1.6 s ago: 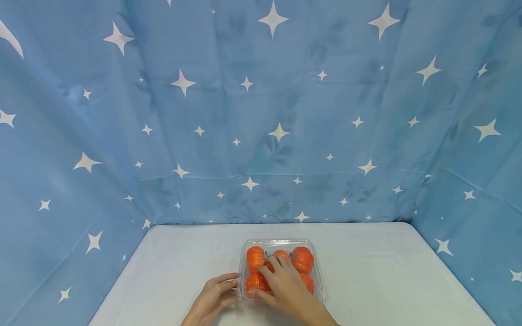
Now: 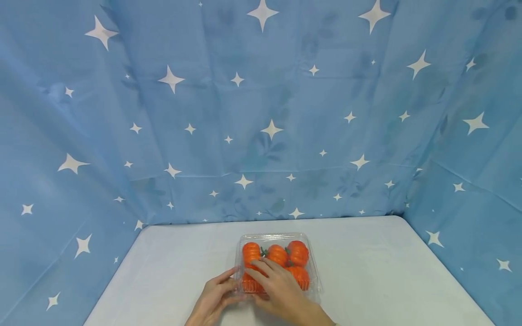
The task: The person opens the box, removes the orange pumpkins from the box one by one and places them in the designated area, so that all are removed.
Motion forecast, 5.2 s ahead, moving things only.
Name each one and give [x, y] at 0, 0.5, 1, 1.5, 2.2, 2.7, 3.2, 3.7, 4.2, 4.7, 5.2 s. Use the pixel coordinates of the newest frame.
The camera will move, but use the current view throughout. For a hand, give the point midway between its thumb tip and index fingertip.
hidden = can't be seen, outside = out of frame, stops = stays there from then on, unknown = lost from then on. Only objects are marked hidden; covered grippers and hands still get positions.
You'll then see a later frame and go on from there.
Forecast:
clear plastic clamshell box: [276, 264] [272, 267] [270, 267] [270, 268] [269, 268] [270, 269] [265, 262] [261, 260] [261, 263] [259, 268] [259, 270]
left hand: [241, 277] [237, 277] [235, 279] [234, 279] [233, 280] [234, 283] [232, 288] [227, 292] stops
right hand: [252, 284] [263, 286] [289, 282] [302, 278] [308, 273] [304, 243] [301, 224] [295, 221] [295, 228] [293, 233] [296, 236]

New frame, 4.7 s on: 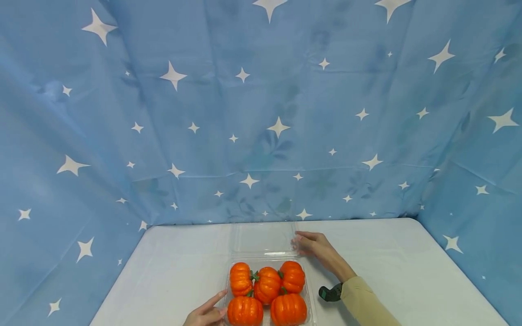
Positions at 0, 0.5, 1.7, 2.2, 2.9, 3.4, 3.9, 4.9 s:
small orange pumpkin: [292, 276] [292, 276] [292, 276] [287, 288] [289, 281] [291, 279] [300, 269] [329, 258]
left hand: [231, 302] [231, 302] [228, 304] [229, 305] [228, 296] [229, 286] [229, 281] [227, 281]
right hand: [301, 236] [304, 239] [294, 273] [293, 279] [292, 278] [294, 277] [302, 261] [335, 259]

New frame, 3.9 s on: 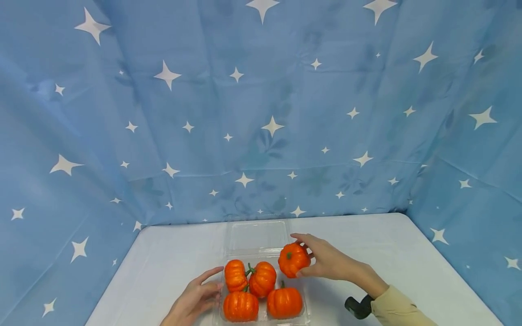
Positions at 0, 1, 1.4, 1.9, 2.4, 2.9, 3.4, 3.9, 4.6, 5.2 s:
small orange pumpkin: [294, 260] [322, 251] stops
right hand: [297, 256] [328, 254] [329, 251] [329, 250] [323, 245] [307, 248] [288, 260] [274, 276] [268, 278] [272, 269]

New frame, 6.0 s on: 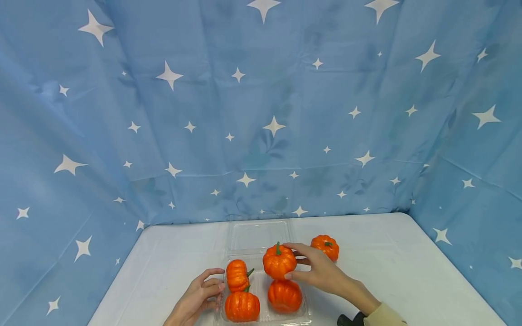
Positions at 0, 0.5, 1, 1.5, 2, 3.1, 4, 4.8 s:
small orange pumpkin: [280, 262] [293, 260] [303, 258] [313, 256] [328, 245] [354, 244] stops
right hand: [287, 262] [302, 258] [310, 260] [320, 256] [336, 244] [364, 247] [360, 249] [352, 243]

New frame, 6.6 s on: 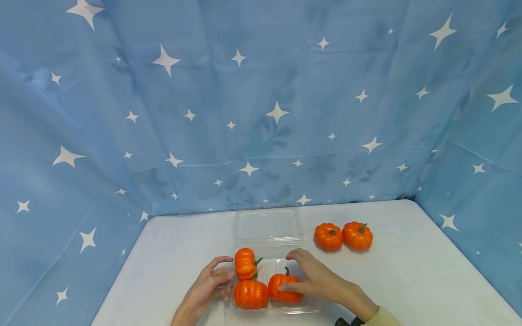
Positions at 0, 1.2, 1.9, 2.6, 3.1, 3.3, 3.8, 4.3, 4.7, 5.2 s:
small orange pumpkin: [285, 288] [289, 274] [312, 257] [332, 257] stops
right hand: [286, 273] [289, 275] [314, 258] [335, 257] [333, 261] [333, 261] [332, 261] [322, 259] [302, 263] [283, 268]

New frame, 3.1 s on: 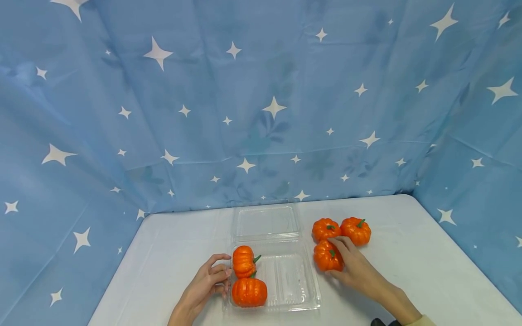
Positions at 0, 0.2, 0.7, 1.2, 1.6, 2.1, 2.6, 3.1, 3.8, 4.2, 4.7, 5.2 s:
small orange pumpkin: [250, 292] [250, 292] [250, 292] [250, 292] [250, 292] [250, 292] [250, 292] [251, 291] [253, 290] [259, 290] [270, 285] [282, 278]
right hand: [332, 257] [331, 258] [330, 258] [321, 256] [300, 260] [281, 265] [264, 275] [256, 286] [258, 286] [263, 285] [274, 281] [286, 277]

